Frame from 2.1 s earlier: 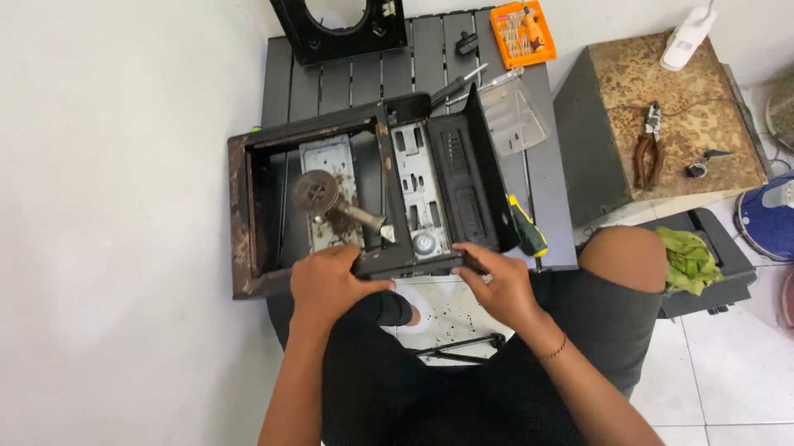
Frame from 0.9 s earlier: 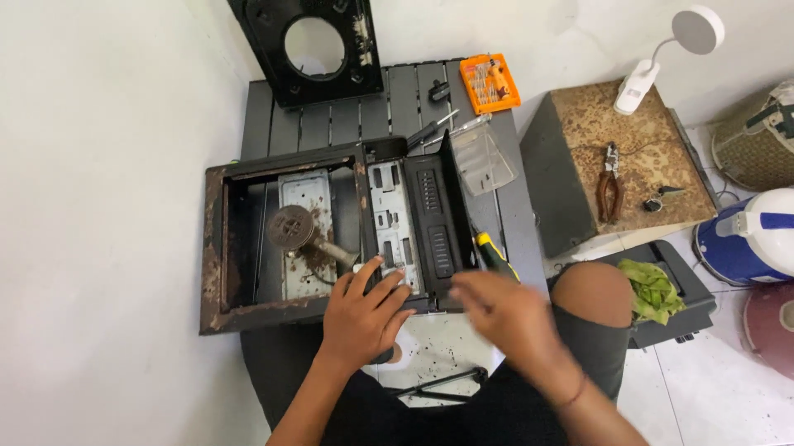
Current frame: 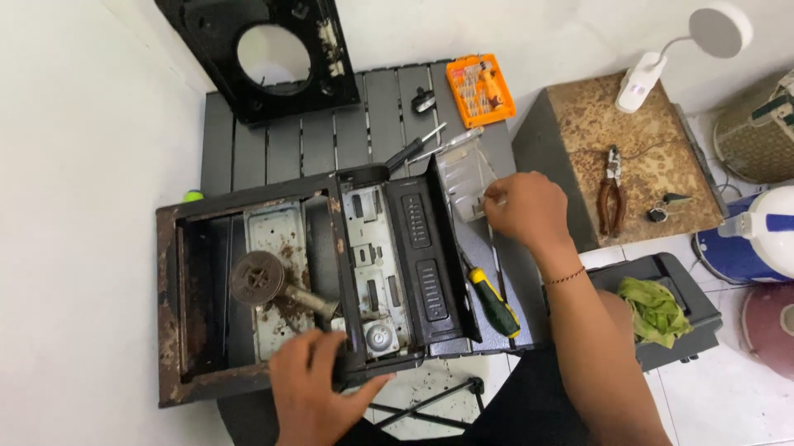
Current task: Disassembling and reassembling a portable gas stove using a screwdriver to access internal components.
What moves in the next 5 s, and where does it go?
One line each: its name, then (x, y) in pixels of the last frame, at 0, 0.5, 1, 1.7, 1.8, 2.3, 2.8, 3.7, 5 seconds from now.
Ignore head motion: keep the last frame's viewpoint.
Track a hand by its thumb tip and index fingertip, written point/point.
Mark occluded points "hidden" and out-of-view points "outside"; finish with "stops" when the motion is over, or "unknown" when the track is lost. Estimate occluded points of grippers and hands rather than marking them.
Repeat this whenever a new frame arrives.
black portable gas stove: (316, 282) (313, 282) (312, 294) (308, 303) (308, 304) (310, 284) (309, 294) stops
left hand: (390, 378)/(341, 334) (373, 385)/(353, 296) (375, 382)/(334, 354) (372, 386)/(333, 351) (371, 386)/(334, 354) (373, 386)/(334, 358) (374, 386)/(332, 360) (376, 385)/(334, 360) (344, 400)/(292, 372)
right hand: (494, 200)/(488, 201) (495, 201)/(493, 201) (441, 356)/(438, 351) (436, 379)/(433, 381) (414, 375)/(428, 342) (422, 353)/(425, 336) (424, 357)/(418, 338) (403, 353)/(417, 338) (414, 363)/(426, 359)

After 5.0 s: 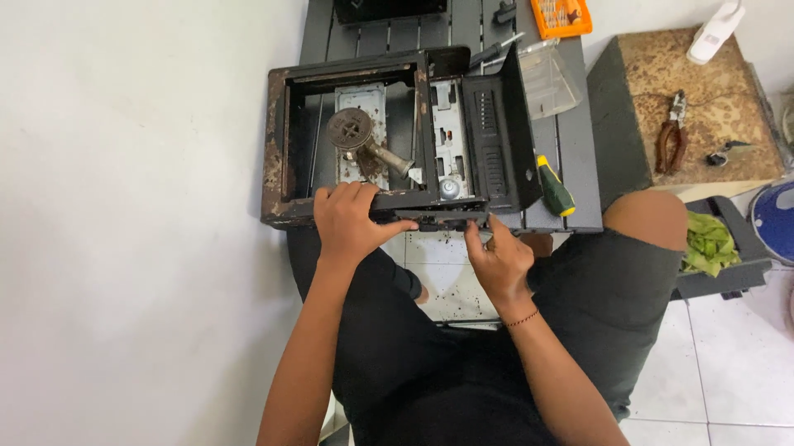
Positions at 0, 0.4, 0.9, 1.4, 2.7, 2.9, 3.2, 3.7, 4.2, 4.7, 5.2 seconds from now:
black portable gas stove: (397, 140) (396, 140) (398, 139) (393, 138) (401, 141) (400, 137) (402, 138) (400, 130) (395, 117) stops
left hand: (416, 226)/(377, 193) (410, 224)/(383, 194) (414, 224)/(382, 195) (415, 220)/(406, 202) (444, 223)/(411, 192) (441, 222)/(413, 190) (442, 220)/(415, 190) (440, 221)/(416, 191) (424, 202)/(409, 200) (450, 221)/(412, 212) (458, 225)/(409, 215)
right hand: (473, 226)/(485, 220) (468, 222)/(484, 220) (471, 222)/(488, 217) (471, 216)/(487, 215) (475, 221)/(488, 204) (481, 230)/(492, 201) (472, 215)/(472, 196) (486, 211)/(494, 213) (496, 210)/(489, 203) (498, 215)/(482, 200) (509, 267)/(502, 271)

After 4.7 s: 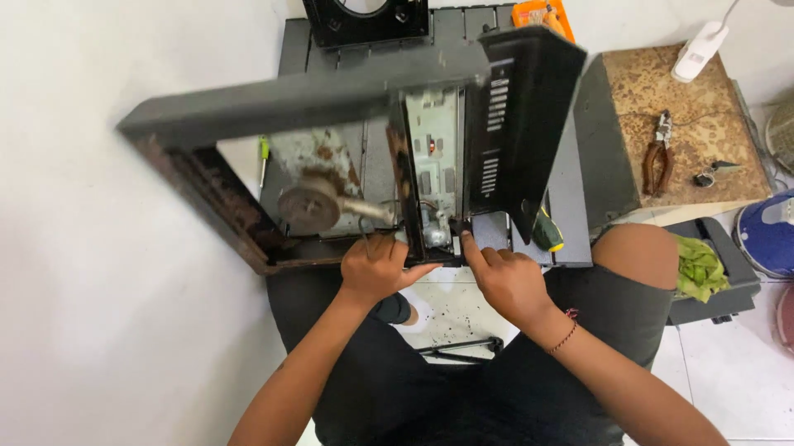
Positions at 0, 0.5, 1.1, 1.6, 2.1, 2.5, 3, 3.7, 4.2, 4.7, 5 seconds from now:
right hand: (485, 255)/(468, 240) (498, 309)/(491, 314) (476, 382)/(488, 397) (474, 401)/(480, 414) (485, 299)/(476, 303) (469, 233)/(461, 226) (467, 232)/(456, 226) (468, 232)/(463, 236) (466, 234)/(462, 236) (464, 235)/(463, 240) (466, 237)/(469, 243)

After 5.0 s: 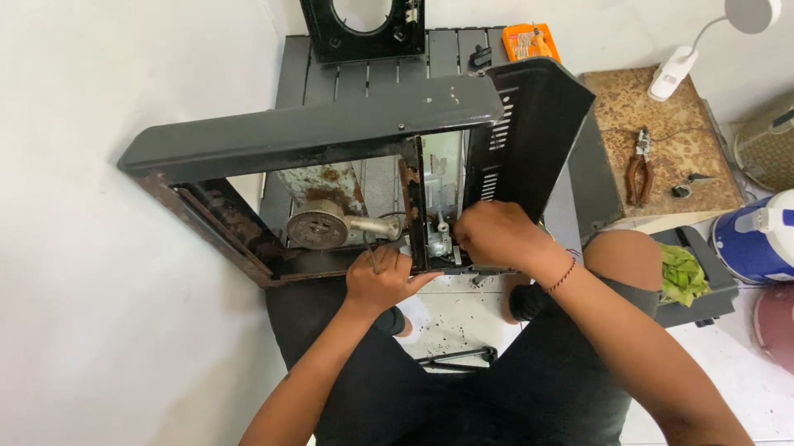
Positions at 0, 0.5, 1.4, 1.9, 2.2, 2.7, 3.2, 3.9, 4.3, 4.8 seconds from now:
dark green and yellow screwdriver: (527, 226) (527, 226) (570, 233) (617, 245) (509, 225) (495, 211) (495, 211) (491, 216) (478, 208) (467, 211)
right hand: (465, 244)/(467, 250) (471, 242)/(471, 246) (567, 252)/(587, 235) (619, 248)/(705, 212) (507, 228)/(565, 182) (498, 220)/(545, 175) (497, 221)/(542, 175) (491, 223)/(536, 179) (474, 222)/(506, 174) (468, 215)/(479, 182)

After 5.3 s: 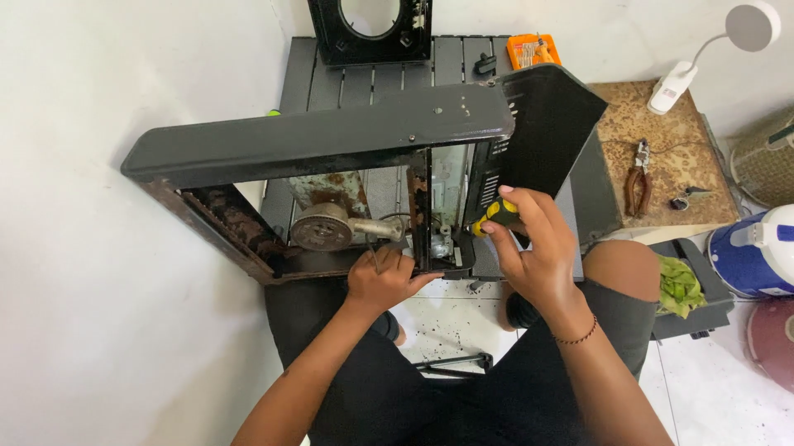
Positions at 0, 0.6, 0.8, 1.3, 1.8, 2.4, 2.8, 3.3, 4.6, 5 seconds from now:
dark green and yellow screwdriver: (494, 217) (491, 216) (484, 213) (479, 207) (477, 215) (482, 217) (488, 220) (495, 211) (478, 223) (478, 211)
right hand: (489, 218)/(504, 189) (483, 218)/(500, 188) (474, 216)/(485, 186) (479, 208)/(481, 175) (477, 211)/(464, 178) (468, 216)/(477, 185) (498, 207)/(480, 183) (496, 205)/(483, 177) (474, 216)/(471, 192) (469, 213)/(474, 181)

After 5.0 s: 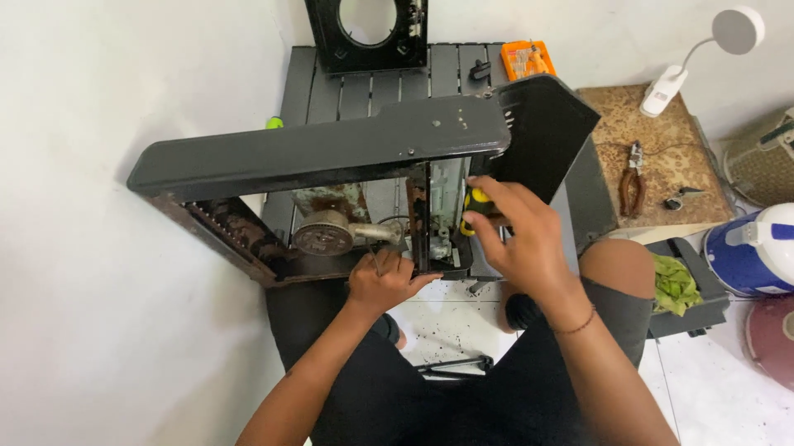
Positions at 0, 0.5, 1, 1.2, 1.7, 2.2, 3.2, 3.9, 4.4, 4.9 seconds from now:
black portable gas stove: (376, 186) (377, 185) (377, 187) (375, 185) (376, 186) (376, 183) (372, 190) (383, 202) (384, 199) (372, 200)
dark green and yellow screwdriver: (474, 212) (480, 216) (480, 216) (474, 216) (473, 212) (481, 213) (526, 235) (534, 256) (540, 273) (509, 269)
left hand: (437, 276)/(399, 277) (437, 275)/(400, 274) (438, 275)/(400, 274) (438, 275)/(400, 275) (438, 273)/(400, 276) (437, 274)/(400, 276) (441, 294)/(396, 276) (447, 285)/(404, 262) (449, 279)/(394, 249) (441, 247)/(414, 206)
right hand: (465, 214)/(469, 183) (464, 213)/(481, 184) (465, 206)/(478, 186) (479, 207)/(465, 181) (472, 214)/(466, 182) (471, 210)/(486, 181) (518, 228)/(524, 249) (508, 217)/(517, 234) (490, 217)/(503, 204) (451, 228)/(475, 192)

